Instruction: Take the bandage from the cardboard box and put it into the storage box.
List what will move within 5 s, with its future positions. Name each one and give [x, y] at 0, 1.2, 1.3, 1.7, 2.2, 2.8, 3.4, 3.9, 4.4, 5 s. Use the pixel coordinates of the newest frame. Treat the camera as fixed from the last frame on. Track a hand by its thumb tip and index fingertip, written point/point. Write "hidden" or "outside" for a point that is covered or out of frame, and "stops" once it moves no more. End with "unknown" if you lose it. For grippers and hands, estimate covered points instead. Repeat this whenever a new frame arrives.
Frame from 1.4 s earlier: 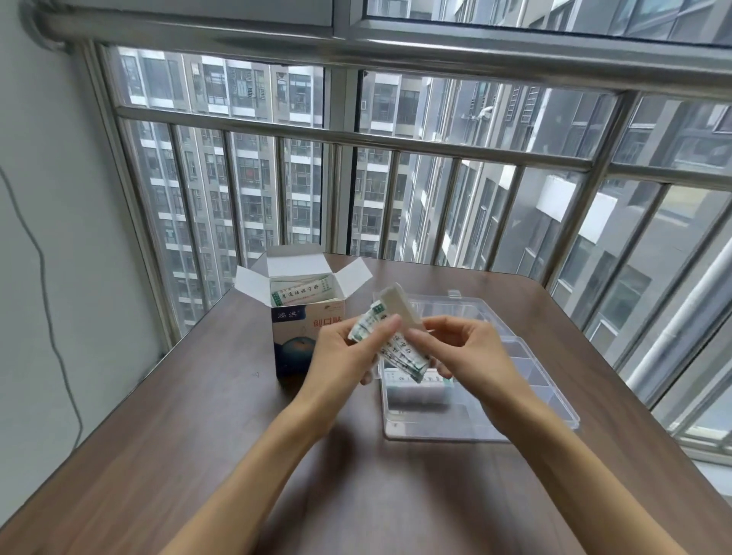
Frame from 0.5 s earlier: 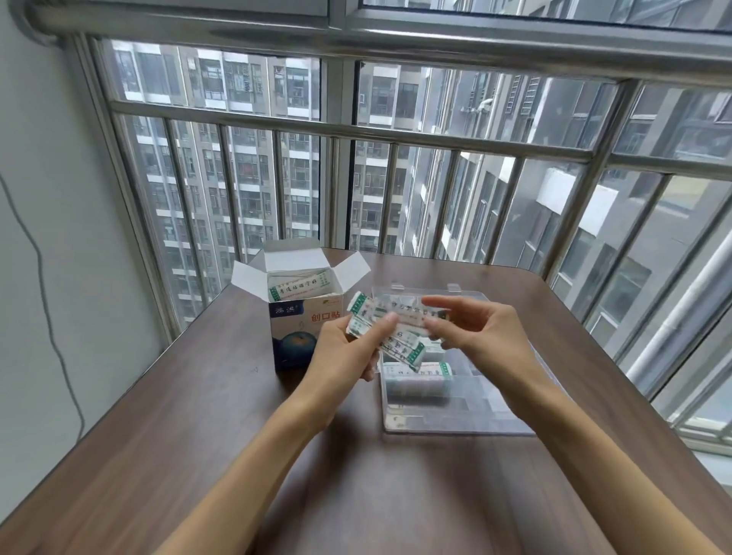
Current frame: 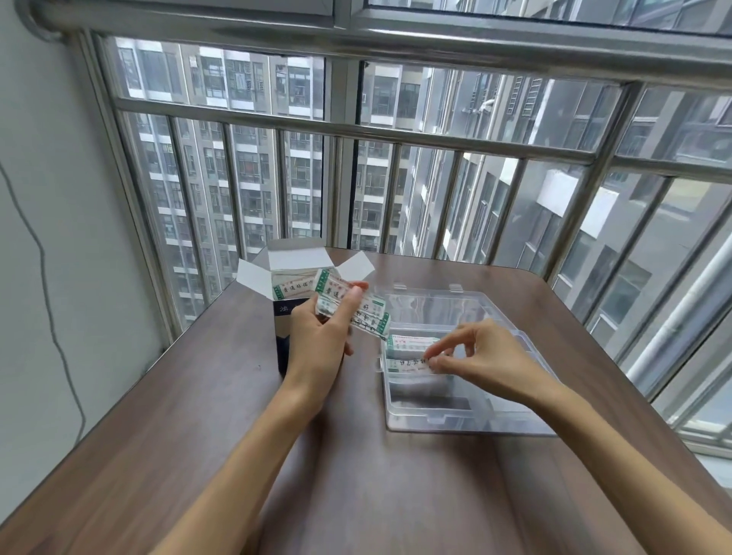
bunch of white-green wrapped bandages: [352, 304] [416, 318] [412, 317] [412, 320] [393, 333] [420, 336] [430, 300] [413, 330] [413, 339] [414, 341]
left hand: [357, 290]/[367, 285] [402, 320]/[420, 331] [401, 314]/[409, 339] [401, 308]/[421, 333] [389, 299]/[402, 321] [392, 305]/[410, 326] [415, 296]/[417, 288] [400, 313]/[403, 309] [396, 323]/[404, 320] [402, 330]/[406, 330]
right hand: [423, 360]/[419, 359] [436, 323]/[440, 315] [434, 325]/[440, 310] [430, 328]/[430, 310] [406, 335]/[399, 328] [428, 325]/[420, 326] [442, 301]/[433, 288] [428, 322]/[419, 317] [429, 330]/[421, 328] [423, 332]/[423, 330]

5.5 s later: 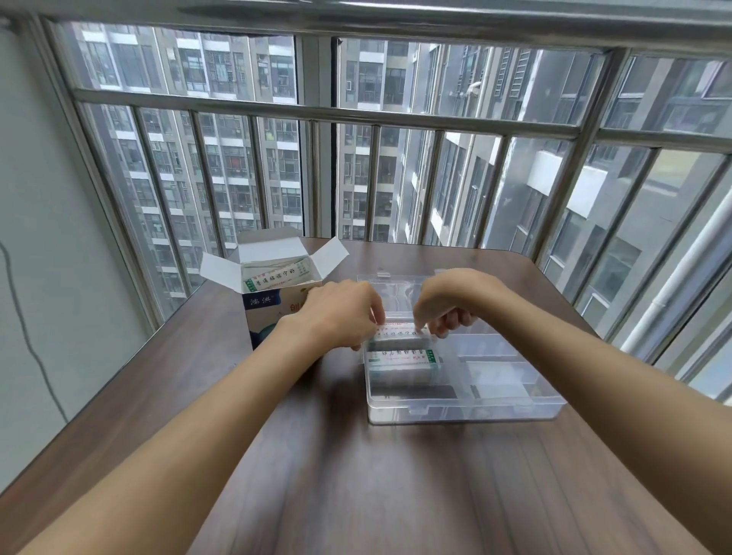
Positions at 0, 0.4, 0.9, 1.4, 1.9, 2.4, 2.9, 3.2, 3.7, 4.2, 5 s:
bunch of white-green wrapped bandages: hidden hidden hidden hidden hidden [282, 311] [279, 322] [284, 316] [282, 234] [374, 302] [409, 314]
left hand: [363, 318]/[382, 321] [377, 320]/[385, 320] [368, 322]/[371, 322] [248, 279]/[213, 269] [241, 289]/[261, 272] [236, 280]/[259, 271] [230, 277]/[255, 269] [231, 276]/[251, 260] [239, 281]/[245, 301] [345, 262]/[332, 258] [393, 305]/[404, 313]
right hand: [423, 323]/[440, 334] [418, 328]/[440, 337] [424, 341]/[430, 350] [307, 301]/[299, 275] [291, 326]/[304, 318] [289, 307]/[309, 318] [283, 333]/[307, 331] [285, 314]/[286, 314] [289, 222]/[292, 238] [371, 294]/[354, 299] [423, 314]/[412, 310]

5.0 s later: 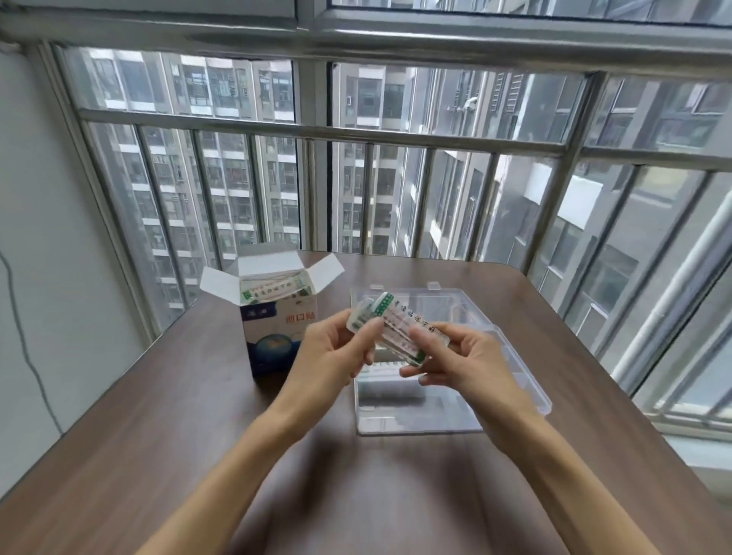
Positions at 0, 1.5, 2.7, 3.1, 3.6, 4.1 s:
bunch of white-green wrapped bandages: [396, 327] [380, 344] [391, 344] [388, 338] [402, 355] [401, 398]
left hand: [381, 319]/[391, 326] [374, 317]/[388, 322] [366, 321]/[386, 321] [379, 322]/[390, 325] [378, 330]/[391, 341] [399, 388]/[396, 378]
right hand: [409, 327]/[399, 324] [390, 342]/[379, 332] [409, 337]/[402, 319] [397, 328]/[401, 302] [413, 349]/[405, 343] [412, 384]/[395, 381]

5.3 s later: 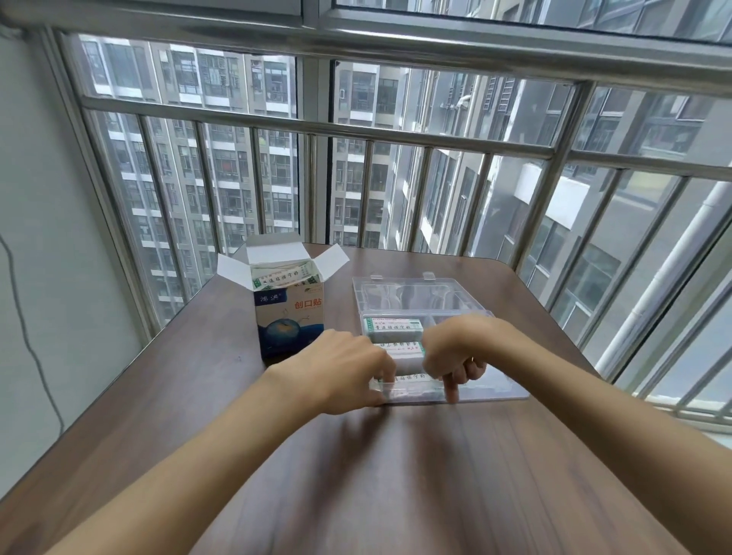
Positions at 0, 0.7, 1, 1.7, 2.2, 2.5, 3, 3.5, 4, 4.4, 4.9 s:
bunch of white-green wrapped bandages: hidden hidden hidden hidden [300, 308] [309, 287] [328, 300] [395, 329] [401, 375] [398, 384] [407, 388]
left hand: [395, 386]/[398, 370] [394, 385]/[394, 369] [400, 369]/[392, 351] [254, 286]/[228, 273] [257, 299]/[269, 276] [260, 294]/[266, 269] [231, 269]/[204, 260] [386, 310]/[387, 313] [400, 360]/[391, 359] [404, 392]/[393, 361] [402, 387]/[391, 370]
right hand: [445, 364]/[443, 375] [426, 372]/[419, 374] [418, 362]/[420, 358] [282, 307]/[293, 297] [293, 315]/[287, 319] [300, 291]/[293, 304] [322, 303]/[312, 299] [392, 324]/[390, 337] [410, 371]/[408, 372] [400, 370]/[398, 364] [426, 377]/[421, 374]

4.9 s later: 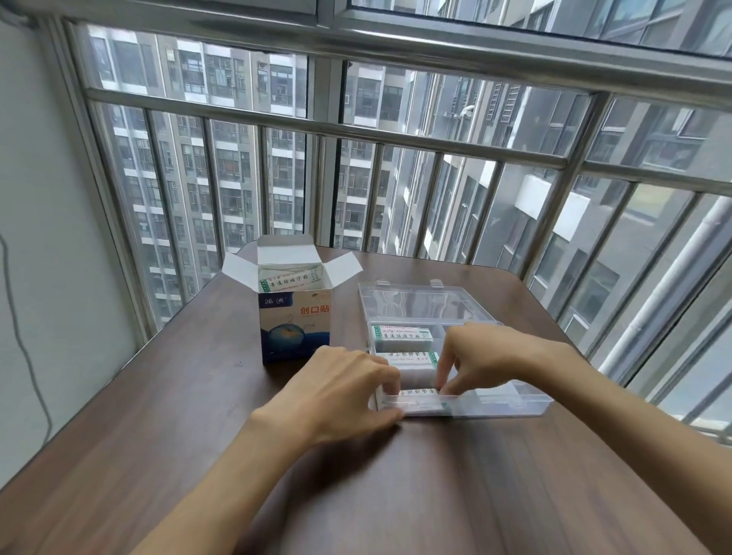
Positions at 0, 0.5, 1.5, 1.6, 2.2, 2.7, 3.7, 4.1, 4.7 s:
open cardboard bandage box: [294, 314] [294, 314] [304, 308] [309, 310] [299, 304] [294, 320] [304, 317] stops
bunch of white-green wrapped bandages: hidden hidden hidden hidden [302, 318] [296, 274] [434, 305] [421, 301] [407, 307]
left hand: [413, 400]/[400, 381] [276, 264]/[256, 286] [272, 300]/[277, 284] [276, 300]/[283, 283] [263, 292]/[273, 274] [252, 282]/[264, 292] [423, 315]/[425, 311] [400, 308]/[398, 309] [409, 314]/[418, 307]
right hand: [437, 390]/[431, 386] [358, 318]/[359, 306] [314, 325]/[314, 315] [310, 333]/[316, 312] [303, 316]/[313, 324] [309, 272]/[306, 281] [428, 313]/[424, 332] [440, 311]/[427, 319] [413, 327]/[407, 334]

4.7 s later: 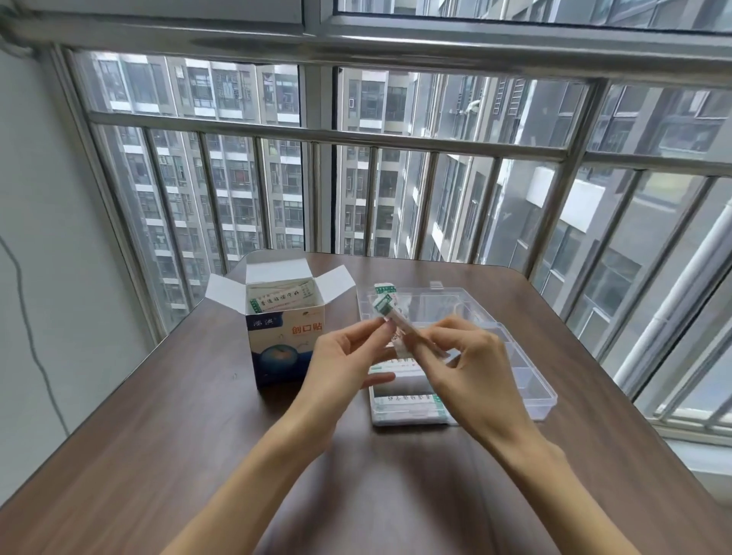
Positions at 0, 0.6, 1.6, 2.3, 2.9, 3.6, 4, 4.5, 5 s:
bunch of white-green wrapped bandages: [392, 315] [409, 325] [393, 360] [390, 397] [393, 409] [404, 407] [371, 402] stops
left hand: [397, 321]/[406, 314] [407, 323]/[424, 326] [390, 337]/[395, 337] [411, 412]/[399, 375] [403, 414]/[402, 385] [409, 407]/[398, 386] [362, 317]/[341, 330] [257, 303]/[263, 314] [263, 319]/[269, 302]
right hand: [402, 335]/[396, 341] [404, 337]/[403, 343] [413, 353]/[402, 345] [407, 396]/[407, 394] [410, 398]/[415, 389] [437, 392]/[463, 393] [391, 333]/[418, 348] [301, 343]/[280, 327] [290, 335]/[306, 326]

